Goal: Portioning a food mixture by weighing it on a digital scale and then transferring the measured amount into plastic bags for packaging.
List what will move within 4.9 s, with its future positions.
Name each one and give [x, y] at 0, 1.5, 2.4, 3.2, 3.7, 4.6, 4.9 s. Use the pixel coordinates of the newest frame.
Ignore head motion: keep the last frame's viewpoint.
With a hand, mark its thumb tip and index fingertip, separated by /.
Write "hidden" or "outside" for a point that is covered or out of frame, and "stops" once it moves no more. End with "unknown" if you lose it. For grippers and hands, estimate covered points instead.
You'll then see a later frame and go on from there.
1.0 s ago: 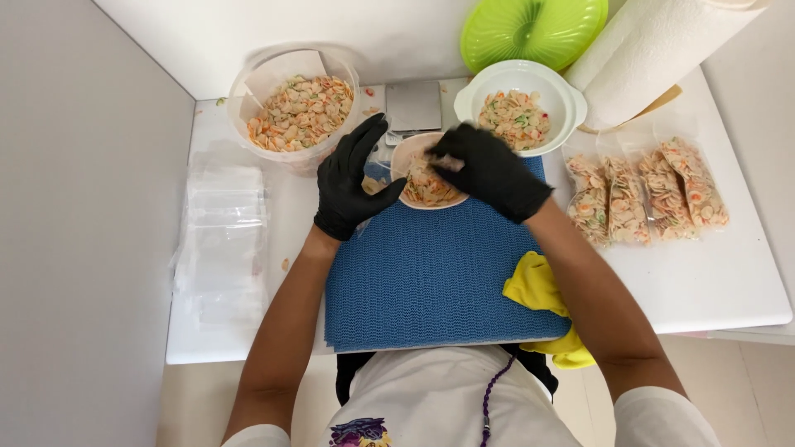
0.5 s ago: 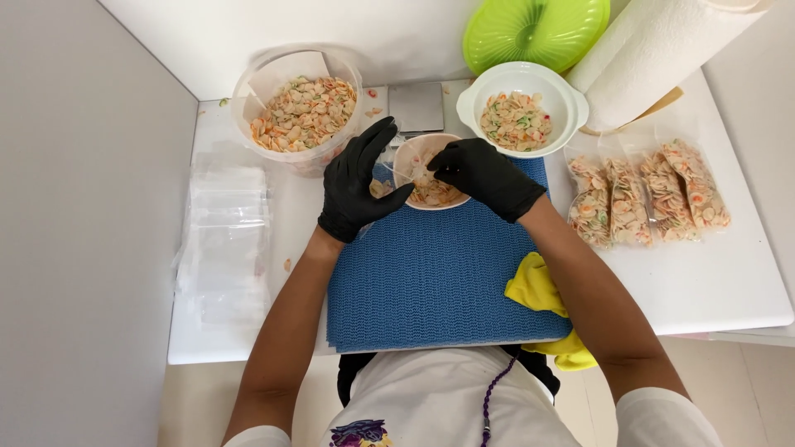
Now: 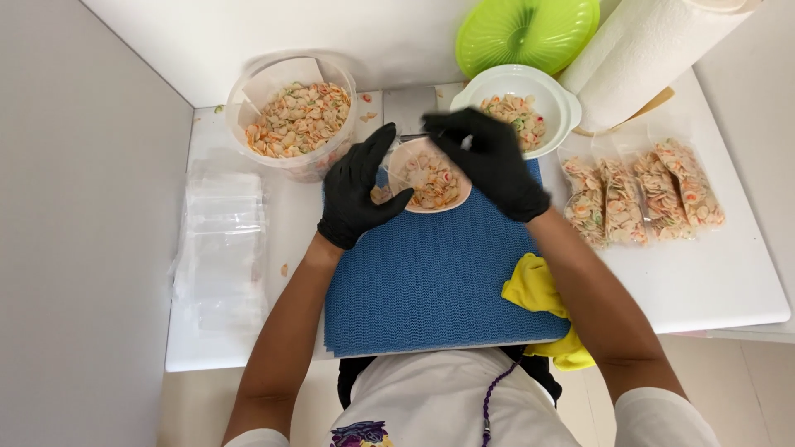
right hand: [427, 136]/[426, 121] [424, 140]/[423, 126] [414, 180]/[422, 177] [421, 146]/[428, 130] [418, 196]/[427, 176] [434, 146]/[437, 136] [424, 150]/[423, 140]

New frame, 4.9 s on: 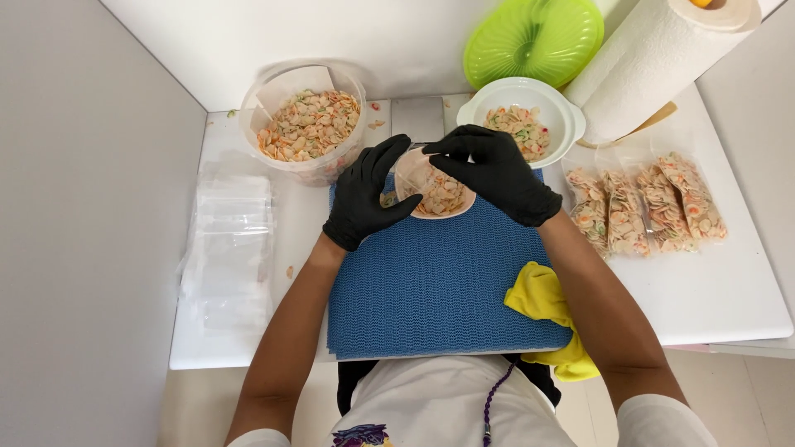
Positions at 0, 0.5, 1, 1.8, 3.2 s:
clear plastic zip bag: [396, 186] [370, 180] [377, 182] [390, 187] [396, 186]
left hand: [423, 193]/[406, 139] [391, 178]/[369, 125] [403, 182]/[377, 131] [415, 193]/[394, 142] [420, 191]/[399, 139]
right hand: [431, 154]/[431, 145] [442, 160]/[436, 153] [431, 203]/[426, 184] [434, 174]/[433, 165] [434, 160]/[438, 153]

